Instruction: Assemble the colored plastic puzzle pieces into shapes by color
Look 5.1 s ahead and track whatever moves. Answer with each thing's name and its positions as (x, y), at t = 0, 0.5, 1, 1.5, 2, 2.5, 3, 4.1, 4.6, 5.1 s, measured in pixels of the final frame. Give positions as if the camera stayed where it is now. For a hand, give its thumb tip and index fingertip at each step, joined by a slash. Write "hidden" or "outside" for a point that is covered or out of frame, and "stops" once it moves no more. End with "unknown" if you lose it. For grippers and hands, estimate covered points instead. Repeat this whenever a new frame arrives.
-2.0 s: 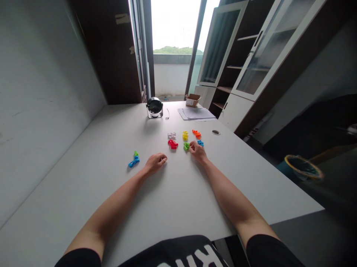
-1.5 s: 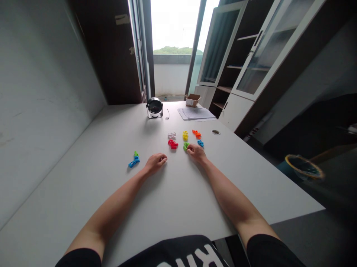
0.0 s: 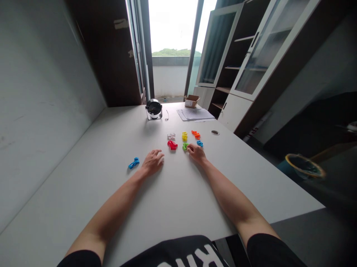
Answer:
green plastic puzzle piece: hidden (156, 156) (164, 160) (167, 161) (168, 161) (167, 160) stops
left hand: (162, 161)/(165, 157) (157, 157)/(158, 152) (160, 162)/(165, 158) (164, 161)/(166, 160) (165, 161)/(166, 161) (166, 163)/(168, 160) (166, 161)/(168, 159) (166, 161)/(166, 160) (166, 161)/(166, 162) (167, 163)/(168, 157)
right hand: (189, 149)/(187, 150) (188, 148)/(187, 149) (185, 153)/(184, 155) (172, 165)/(171, 163) (171, 163)/(170, 161) (171, 160)/(171, 160) (172, 160)/(172, 159) (171, 161)/(171, 159) (171, 160)/(176, 163) (171, 159)/(175, 162)

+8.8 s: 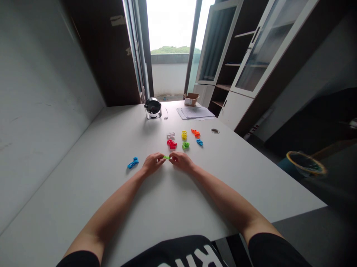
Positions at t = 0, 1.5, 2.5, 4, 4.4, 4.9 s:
green plastic puzzle piece: (167, 157) (168, 158) (187, 145) hidden hidden hidden
left hand: (165, 159)/(165, 160) (164, 160)/(165, 159) (163, 159)/(165, 160) (143, 156)/(136, 157) (147, 155)/(145, 156) (144, 143)/(149, 147)
right hand: (170, 160)/(170, 159) (172, 159)/(171, 157) (187, 149)/(189, 148) (185, 149)/(185, 149) (184, 150)/(183, 150) (179, 154)/(178, 154)

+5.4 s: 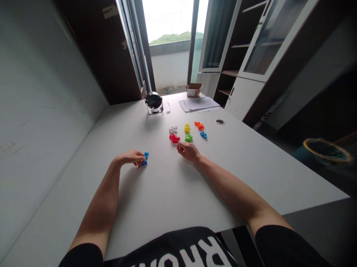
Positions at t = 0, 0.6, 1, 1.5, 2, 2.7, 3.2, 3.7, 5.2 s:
blue plastic puzzle piece: (143, 162) (153, 153) (153, 153) (160, 153) (165, 154) stops
blue plastic puzzle piece: (146, 155) (147, 150) (151, 148) stops
left hand: (146, 160)/(143, 164) (146, 148)/(147, 151) (150, 150)/(151, 150) (158, 155)/(161, 152) (164, 155)/(165, 154) stops
right hand: (180, 149)/(178, 150) (173, 153)/(173, 155) (171, 157)/(170, 158) (171, 156)/(170, 157) (169, 157)/(167, 153) (169, 154)/(169, 155) (170, 153)/(168, 153) (168, 155)/(169, 154) (169, 157)/(168, 155)

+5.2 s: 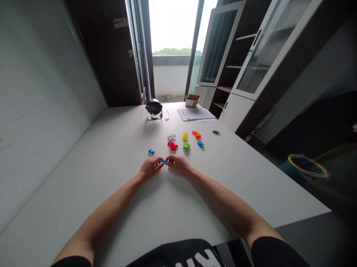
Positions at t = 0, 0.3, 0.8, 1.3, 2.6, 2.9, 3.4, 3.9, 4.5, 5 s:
blue plastic puzzle piece: (165, 162) (164, 161) (165, 161) (165, 162) (165, 161) (164, 161) (164, 162) (182, 144) (203, 143) (203, 144)
left hand: (164, 163)/(164, 162) (164, 163)/(164, 160) (163, 161)/(163, 161) (164, 162)/(164, 161) (163, 161)/(164, 161) (162, 160)/(163, 165) (162, 160)/(163, 166) (152, 154)/(154, 156) (151, 155)/(153, 157) (151, 156)/(153, 153)
right hand: (168, 164)/(167, 162) (167, 165)/(166, 162) (167, 165)/(167, 161) (167, 163)/(167, 162) (167, 165)/(166, 158) (168, 164)/(167, 160) (169, 164)/(165, 160) (184, 146)/(184, 145) (205, 144)/(207, 144) (205, 147)/(207, 146)

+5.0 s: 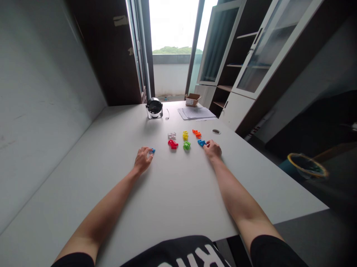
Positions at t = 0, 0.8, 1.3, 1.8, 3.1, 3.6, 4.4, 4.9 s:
blue plastic puzzle piece: (152, 151) (152, 154) (160, 158) stops
left hand: (152, 155)/(153, 151) (150, 156)/(153, 152) (159, 160)/(159, 158) stops
right hand: (206, 145)/(207, 145) (182, 150)/(180, 150) (168, 164)/(164, 161) (164, 159)/(162, 154) stops

